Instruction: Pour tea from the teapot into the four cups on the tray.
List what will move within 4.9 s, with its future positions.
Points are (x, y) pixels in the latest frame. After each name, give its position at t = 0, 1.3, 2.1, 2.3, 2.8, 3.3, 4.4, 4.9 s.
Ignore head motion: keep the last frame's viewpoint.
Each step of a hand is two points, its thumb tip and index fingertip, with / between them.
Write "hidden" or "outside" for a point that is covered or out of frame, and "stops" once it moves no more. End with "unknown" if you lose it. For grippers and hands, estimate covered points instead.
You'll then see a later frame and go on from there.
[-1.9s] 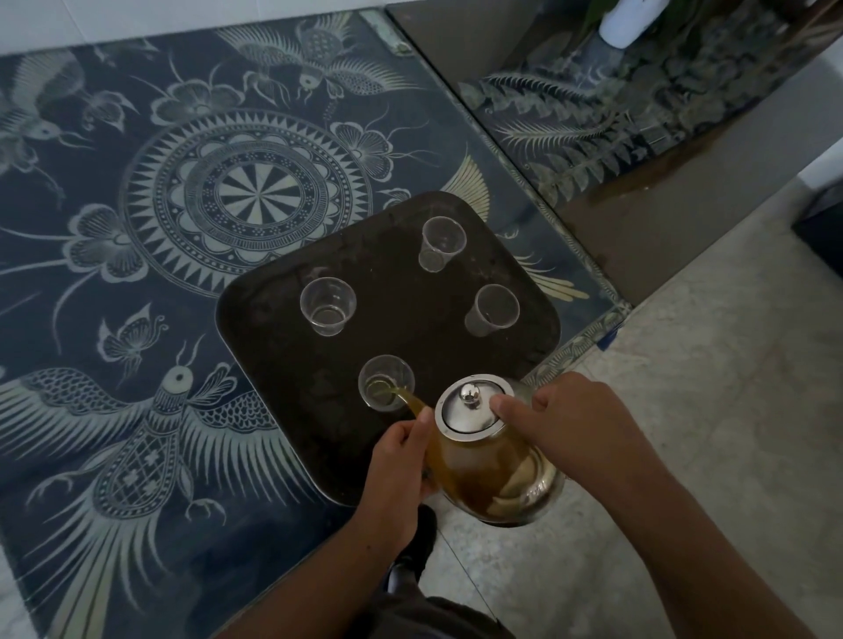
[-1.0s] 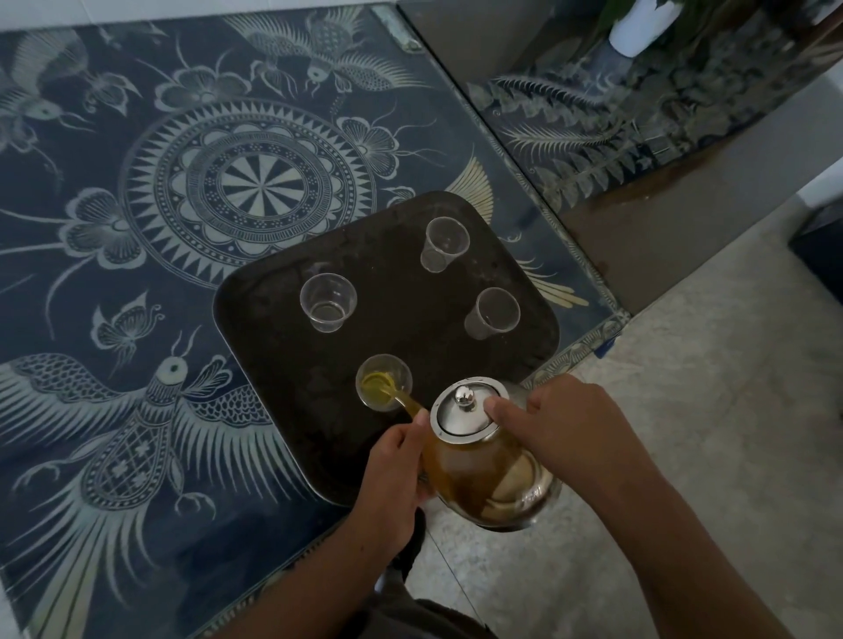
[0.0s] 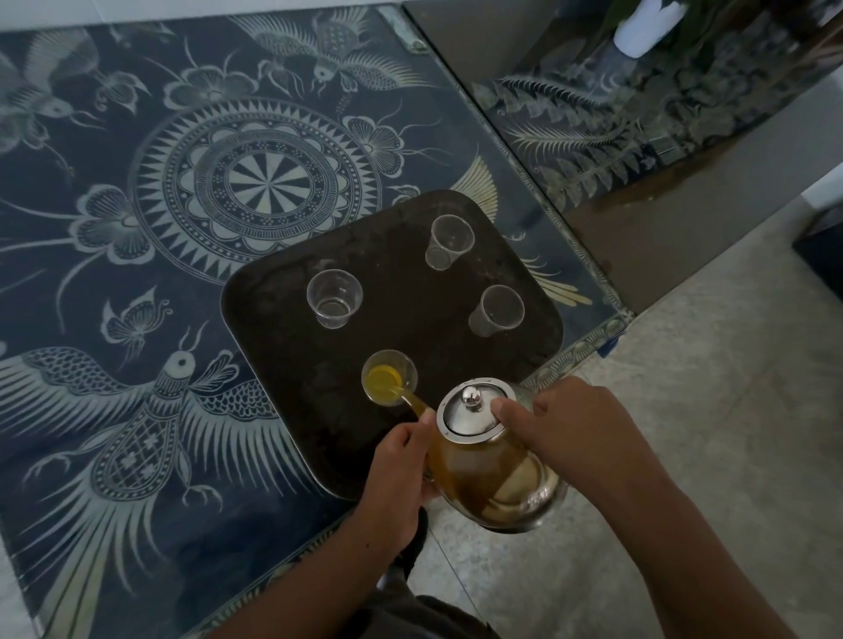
glass teapot with metal lid: (494, 458) (485, 454) (598, 392) (623, 375) (621, 361) (587, 372) (595, 364) (599, 358)
left hand: (425, 413)/(444, 427) (421, 405)/(426, 413) (530, 355)/(518, 358) (559, 342)/(546, 344) (559, 327)/(544, 331) (531, 336)/(528, 343) (527, 333)/(530, 348) (530, 329)/(536, 347)
right hand: (493, 396)/(554, 437) (502, 404)/(557, 448) (650, 362)/(684, 392) (676, 348)/(698, 374) (669, 332)/(691, 359) (612, 338)/(661, 365) (610, 315)/(667, 343) (607, 304)/(664, 333)

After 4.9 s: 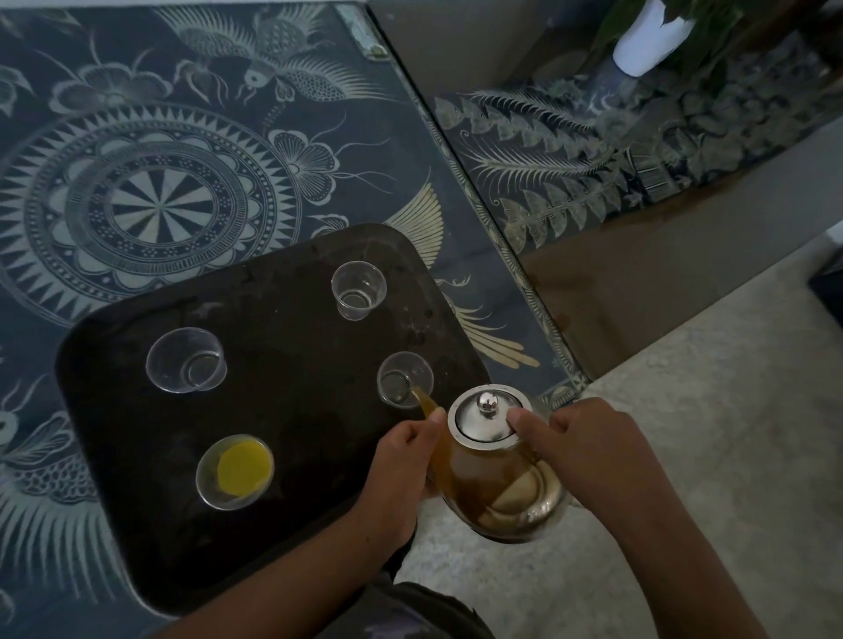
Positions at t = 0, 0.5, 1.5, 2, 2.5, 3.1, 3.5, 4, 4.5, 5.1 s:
glass teapot with metal lid: (501, 466) (500, 459) (503, 463) (501, 460) (504, 462) (505, 463) (506, 462) (502, 455) (545, 410) (546, 363)
left hand: (435, 411)/(446, 429) (434, 408)/(448, 424) (438, 412)/(453, 428) (437, 409)/(454, 427) (438, 412)/(457, 429) (441, 410)/(461, 427) (441, 410)/(461, 427) (436, 402)/(446, 415) (463, 376)/(473, 388) (464, 332)/(472, 342)
right hand: (510, 406)/(570, 457) (508, 398)/(568, 448) (508, 399)/(566, 451) (504, 397)/(569, 448) (505, 397)/(569, 448) (506, 397)/(569, 448) (509, 398)/(573, 448) (518, 402)/(579, 447) (560, 358)/(623, 390) (567, 317)/(624, 346)

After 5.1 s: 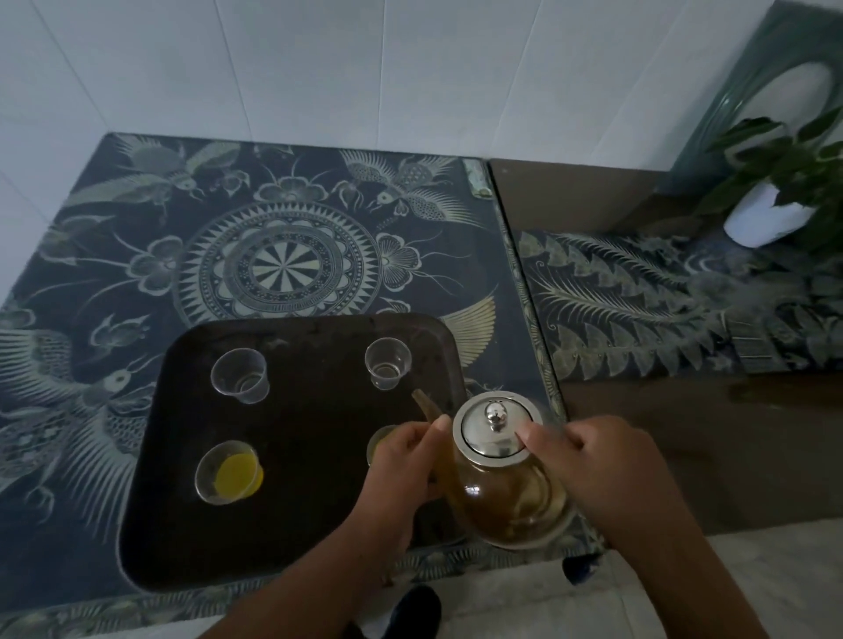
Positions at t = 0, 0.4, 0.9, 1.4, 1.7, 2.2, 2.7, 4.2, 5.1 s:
glass teapot with metal lid: (504, 472) (485, 409) (464, 381) (460, 385) (457, 386) (457, 382) (454, 380) (461, 386) (464, 388)
left hand: (443, 417)/(455, 433) (435, 372)/(455, 383) (426, 351)/(444, 367) (421, 356)/(444, 374) (420, 362)/(442, 377) (421, 363)/(443, 375) (418, 363)/(440, 370) (424, 369)/(448, 383) (426, 371)/(450, 383)
right hand: (520, 426)/(578, 478) (495, 374)/(562, 411) (468, 347)/(526, 375) (459, 343)/(489, 375) (452, 342)/(486, 372) (450, 337)/(503, 358) (442, 334)/(495, 354) (441, 330)/(494, 352) (447, 334)/(498, 356)

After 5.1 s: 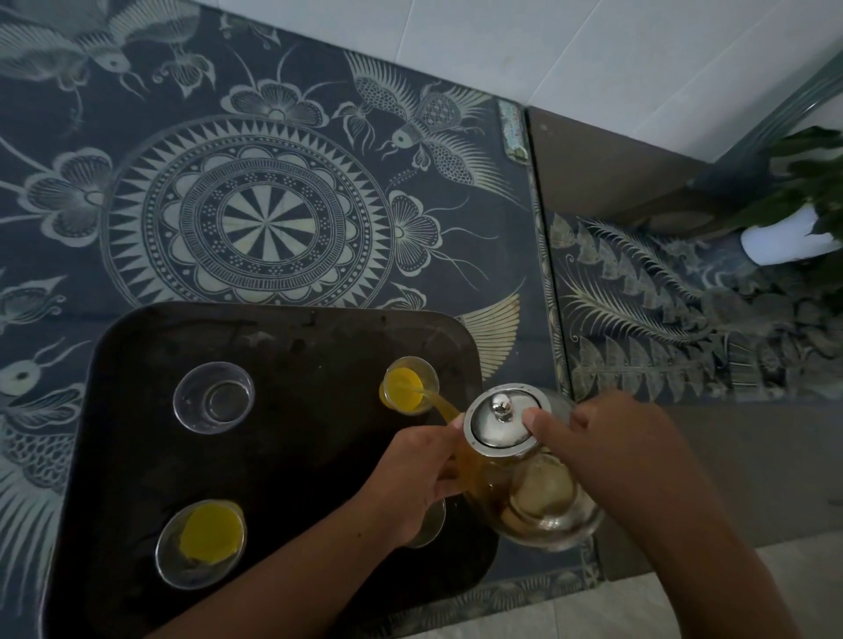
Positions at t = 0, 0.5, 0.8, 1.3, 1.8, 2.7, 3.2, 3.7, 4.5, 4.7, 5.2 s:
glass teapot with metal lid: (527, 468) (546, 478) (571, 504) (493, 546) (341, 509) (305, 480) (307, 481) (305, 477) stops
left hand: (464, 418)/(489, 430) (480, 419)/(495, 439) (493, 438)/(511, 460) (406, 472)/(424, 486) (271, 434)/(310, 458) (249, 418)/(291, 442) (246, 422)/(298, 445) (249, 421)/(296, 444) (250, 416)/(300, 442) (243, 413)/(296, 442) (246, 418)/(293, 449)
right hand: (524, 408)/(597, 459) (559, 435)/(637, 486) (596, 460)/(651, 519) (510, 516)/(600, 559) (328, 452)/(425, 515) (275, 411)/(358, 469) (276, 405)/(350, 459) (264, 399)/(338, 453) (266, 395)/(334, 442) (263, 394)/(332, 443) (260, 391)/(324, 439)

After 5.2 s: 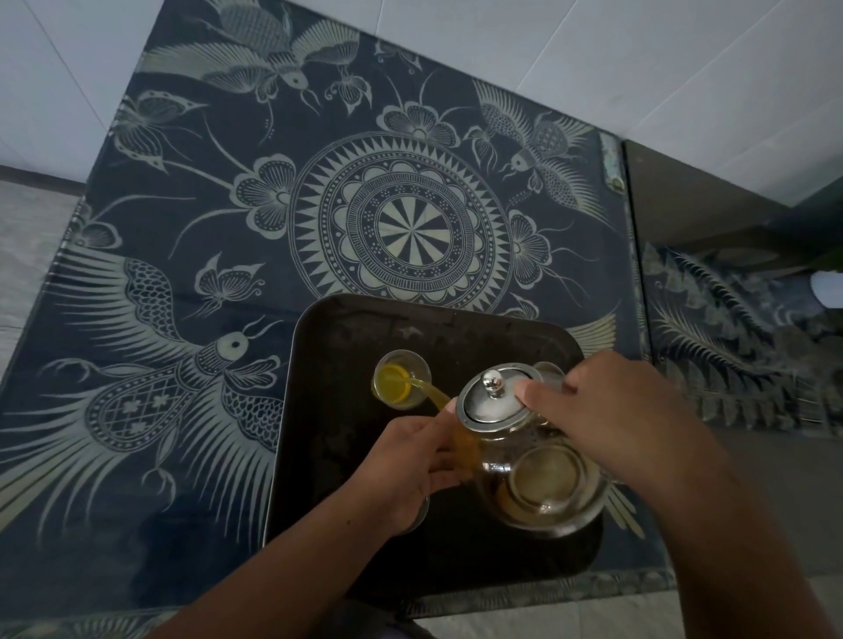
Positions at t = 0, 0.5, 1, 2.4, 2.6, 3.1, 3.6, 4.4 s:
glass teapot with metal lid: (528, 451) (527, 452) (514, 450) (486, 450) (437, 460) (307, 472) (204, 437) (174, 435)
left hand: (460, 400)/(488, 430) (461, 402)/(484, 431) (456, 395)/(467, 417) (451, 410)/(455, 420) (395, 440)/(399, 443) (216, 447)/(240, 448) (143, 374)/(161, 389) (153, 367)/(164, 366)
right hand: (511, 379)/(577, 422) (511, 379)/(582, 426) (532, 407)/(580, 459) (570, 463)/(616, 523) (534, 509)/(569, 545) (355, 527)/(424, 608) (171, 484)/(201, 554) (117, 489)/(88, 582)

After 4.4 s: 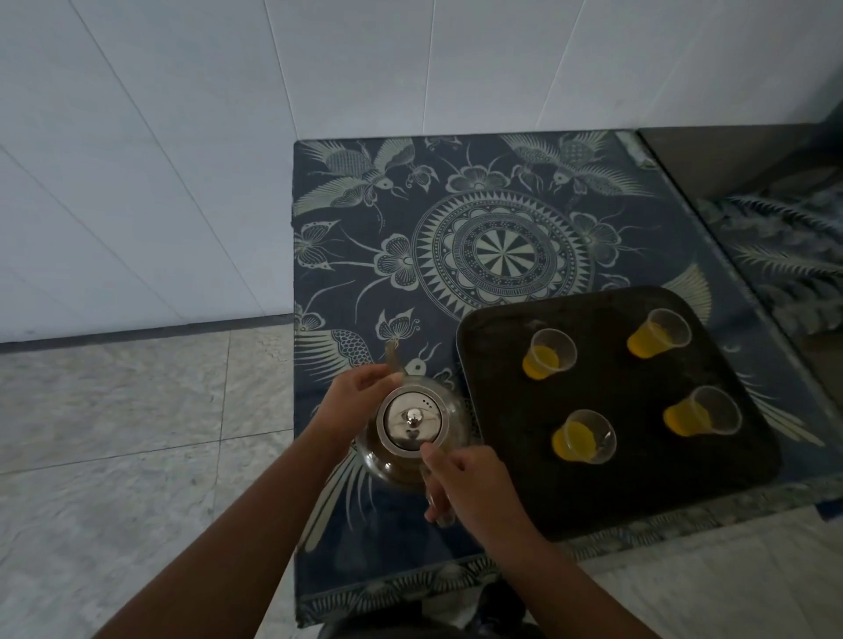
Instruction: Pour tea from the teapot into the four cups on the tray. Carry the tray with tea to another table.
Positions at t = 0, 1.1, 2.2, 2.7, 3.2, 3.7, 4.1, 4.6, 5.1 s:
glass teapot with metal lid: (411, 432) (398, 435) stops
left hand: (399, 377)/(405, 374) (390, 378)/(394, 373) (375, 367)/(370, 352) (535, 420)/(522, 396) (643, 455)/(626, 441) (577, 393)/(561, 387) (503, 389)/(486, 382) (481, 408)/(470, 402) (478, 402)/(468, 409)
right hand: (425, 441)/(432, 499) (409, 444)/(410, 498) (424, 448)/(426, 490) (561, 462)/(560, 486) (718, 466)/(734, 482) (733, 369)/(747, 376) (727, 347)/(738, 354) (715, 363)/(719, 356) (706, 355)/(719, 363)

